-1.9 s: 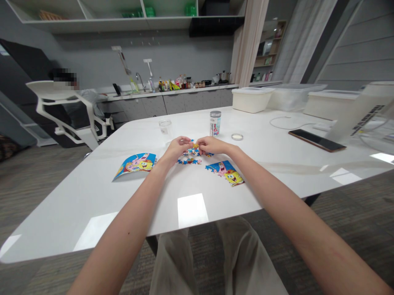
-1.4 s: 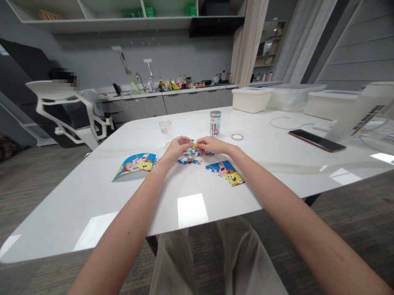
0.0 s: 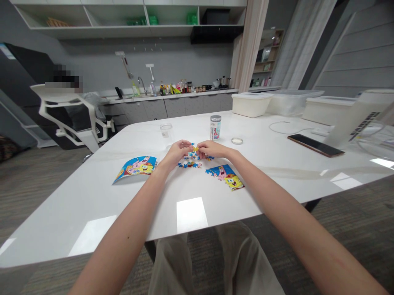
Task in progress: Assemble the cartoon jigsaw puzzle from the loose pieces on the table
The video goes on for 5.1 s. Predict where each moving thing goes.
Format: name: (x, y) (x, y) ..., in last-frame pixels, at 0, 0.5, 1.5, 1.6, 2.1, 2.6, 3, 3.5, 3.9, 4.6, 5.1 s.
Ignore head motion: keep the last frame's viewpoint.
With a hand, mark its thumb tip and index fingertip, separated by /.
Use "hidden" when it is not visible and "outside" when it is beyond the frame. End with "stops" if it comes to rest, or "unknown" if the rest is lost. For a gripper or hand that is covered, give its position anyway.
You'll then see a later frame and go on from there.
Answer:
left hand: (195, 150)/(190, 146) (195, 150)/(191, 147) (174, 156)/(177, 157) (175, 156)/(178, 156) (182, 155)/(182, 155) (184, 153)/(186, 153) (184, 153)/(186, 152) (182, 154)/(184, 154) (186, 152)/(186, 151) (191, 156)/(193, 152) (192, 152)/(192, 153)
right hand: (201, 152)/(199, 157) (196, 152)/(198, 157) (207, 146)/(205, 150) (207, 147)/(205, 150) (209, 147)/(207, 148) (207, 149)/(205, 150) (205, 151)/(205, 151) (209, 150)/(204, 151) (209, 148)/(203, 149) (200, 157)/(196, 152) (197, 163)/(195, 152)

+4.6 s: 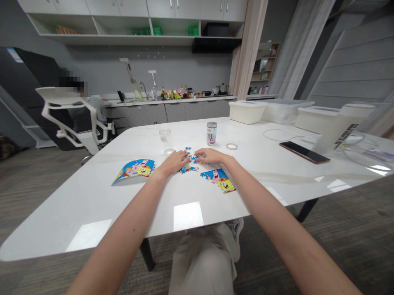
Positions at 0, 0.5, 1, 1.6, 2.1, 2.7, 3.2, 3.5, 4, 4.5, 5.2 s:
pile of loose colorful jigsaw pieces: (191, 163) (189, 163) (191, 159) (196, 158) (194, 159) (195, 158) (196, 158) (197, 158) (198, 160) (198, 161) (194, 160)
left hand: (188, 160)/(190, 157) (188, 156)/(189, 157) (191, 163)/(189, 157) (188, 158)/(188, 158) (186, 156)/(187, 156) (188, 159)/(188, 158) (189, 158)/(190, 158) (192, 160)/(194, 160) (193, 158)/(194, 158) (192, 157)/(194, 156) (190, 168)/(192, 169)
right hand: (196, 161)/(193, 156) (193, 166)/(192, 156) (196, 161)/(194, 155) (205, 149)/(201, 151) (202, 153)/(198, 156) (201, 158)/(201, 156) (203, 157)/(199, 156) (203, 155)/(197, 154) (196, 157)/(193, 153) (197, 160)/(192, 155) (195, 161)/(192, 160)

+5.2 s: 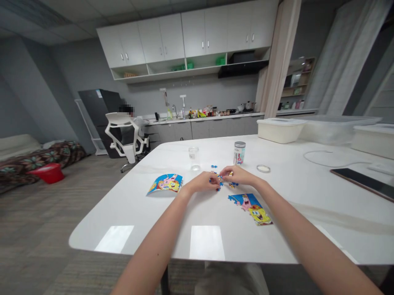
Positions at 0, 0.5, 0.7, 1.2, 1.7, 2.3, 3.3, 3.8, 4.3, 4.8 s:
left hand: (217, 187)/(218, 188) (211, 180)/(213, 180) (215, 181)/(215, 181) (218, 181)/(220, 178) (219, 183)/(220, 183) (208, 178)/(209, 182) (197, 178)/(199, 180) (198, 178)/(200, 179) stops
right hand: (222, 180)/(219, 179) (224, 181)/(219, 178) (224, 181)/(219, 178) (230, 180)/(220, 179) (227, 182)/(221, 182) (229, 175)/(223, 176) (230, 175)/(224, 176) (232, 170)/(228, 172) (236, 170)/(232, 171) (233, 174)/(232, 174)

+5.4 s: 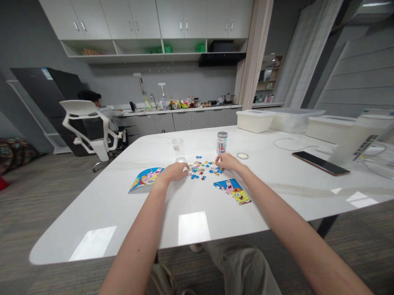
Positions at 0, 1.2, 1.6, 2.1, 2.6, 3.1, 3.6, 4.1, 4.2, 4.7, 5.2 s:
left hand: (186, 172)/(188, 170) (188, 171)/(190, 168) (195, 173)/(197, 171) (197, 172)/(198, 171) (194, 171)/(195, 170) (191, 171)/(194, 171) (191, 171)/(193, 171) (190, 171)/(193, 170) (190, 171)/(192, 170) (191, 170)/(193, 170) (193, 172)/(196, 173)

